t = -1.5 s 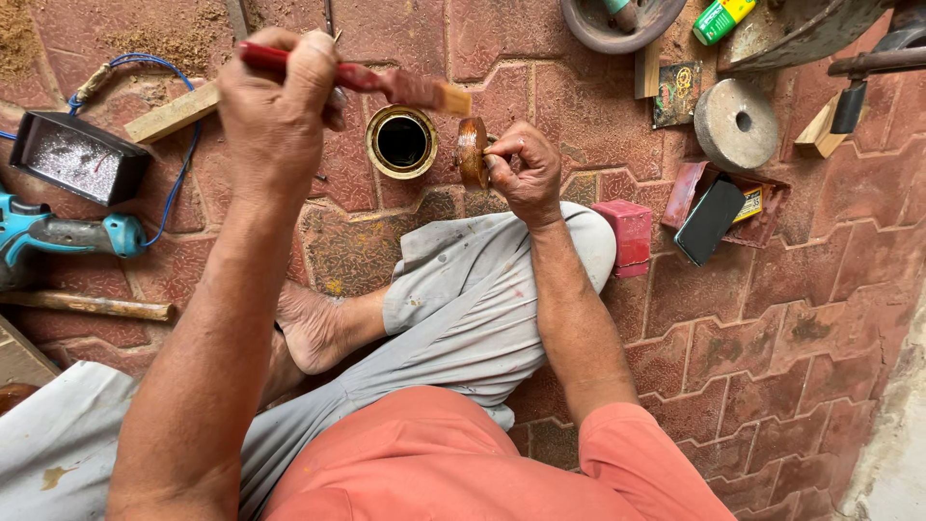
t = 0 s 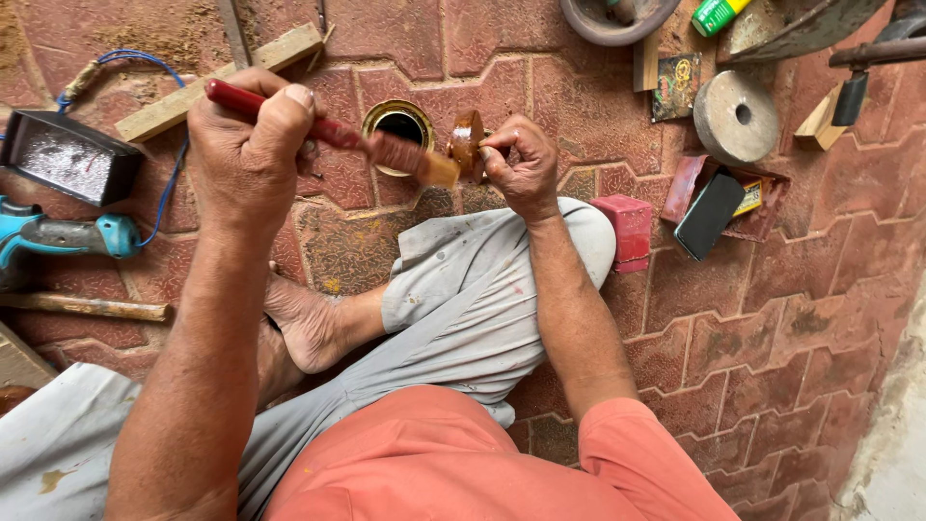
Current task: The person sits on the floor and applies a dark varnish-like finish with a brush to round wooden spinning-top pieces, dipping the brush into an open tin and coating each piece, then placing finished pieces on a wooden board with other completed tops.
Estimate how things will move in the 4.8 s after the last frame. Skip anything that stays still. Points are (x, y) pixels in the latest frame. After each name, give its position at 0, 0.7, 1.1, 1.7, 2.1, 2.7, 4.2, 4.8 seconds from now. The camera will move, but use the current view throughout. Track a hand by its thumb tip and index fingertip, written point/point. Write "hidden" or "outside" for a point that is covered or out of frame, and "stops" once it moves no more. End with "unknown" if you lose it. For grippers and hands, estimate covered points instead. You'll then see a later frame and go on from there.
red-handled paintbrush: (336, 133) (322, 115) (334, 117) (378, 161) (385, 166) (412, 135) (388, 149) (410, 174)
left hand: (299, 88)/(310, 114) (309, 114)/(319, 129) (316, 101)/(324, 119) (370, 148)/(371, 155) (380, 159)/(381, 163) (431, 133)/(420, 133) (407, 146)/(396, 149) (427, 161)/(409, 164)

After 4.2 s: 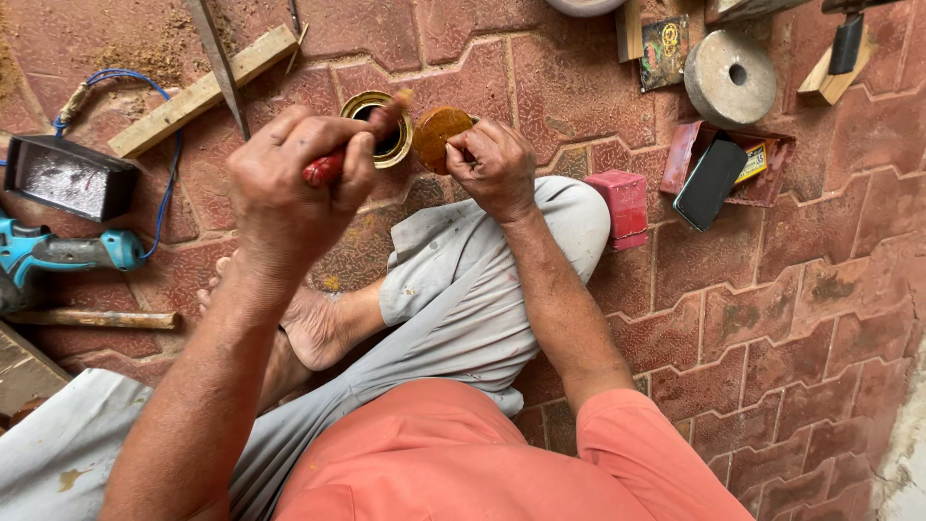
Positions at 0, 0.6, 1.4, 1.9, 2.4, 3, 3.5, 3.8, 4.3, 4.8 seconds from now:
red-handled paintbrush: (359, 139) (385, 163) (383, 171) (364, 166) (365, 167) (341, 150) (335, 145) (389, 159) (371, 165) (376, 170)
left hand: (376, 134)/(367, 139) (400, 149)/(383, 153) (389, 158)/(381, 167) (368, 153)/(354, 170) (381, 164)/(368, 173) (351, 138)/(344, 154) (348, 134)/(335, 151) (386, 140)/(377, 151) (383, 148)/(364, 163) (395, 161)/(379, 168)

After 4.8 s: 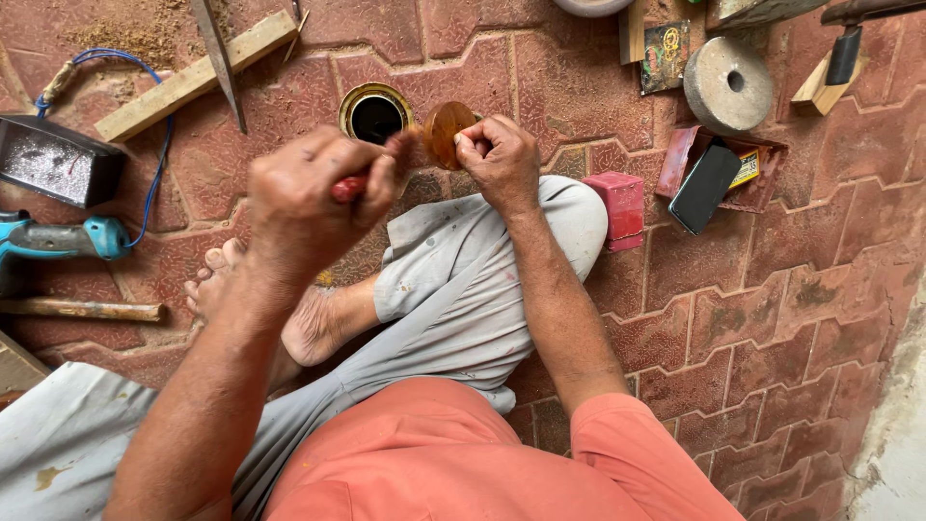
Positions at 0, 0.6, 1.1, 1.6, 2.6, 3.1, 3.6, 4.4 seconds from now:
red-handled paintbrush: (379, 164) (427, 189) (419, 189) (361, 138) (376, 119) (423, 130) (445, 149) (469, 109)
round wooden spinning top: (451, 136) (449, 135) (449, 135) (451, 134) (481, 112) (506, 94) (544, 94) (549, 117)
left hand: (399, 156)/(382, 162) (437, 187)/(423, 182) (426, 176)/(409, 182) (369, 123)/(357, 135) (349, 106)/(349, 117) (400, 127)/(399, 127) (421, 155)/(423, 146) (447, 142)/(458, 115)
right hand: (462, 138)/(470, 143) (459, 139)/(467, 142) (456, 137)/(466, 142) (456, 138)/(463, 141) (497, 115)/(498, 119) (529, 98)/(521, 100) (566, 118)/(537, 100) (573, 130)/(538, 93)

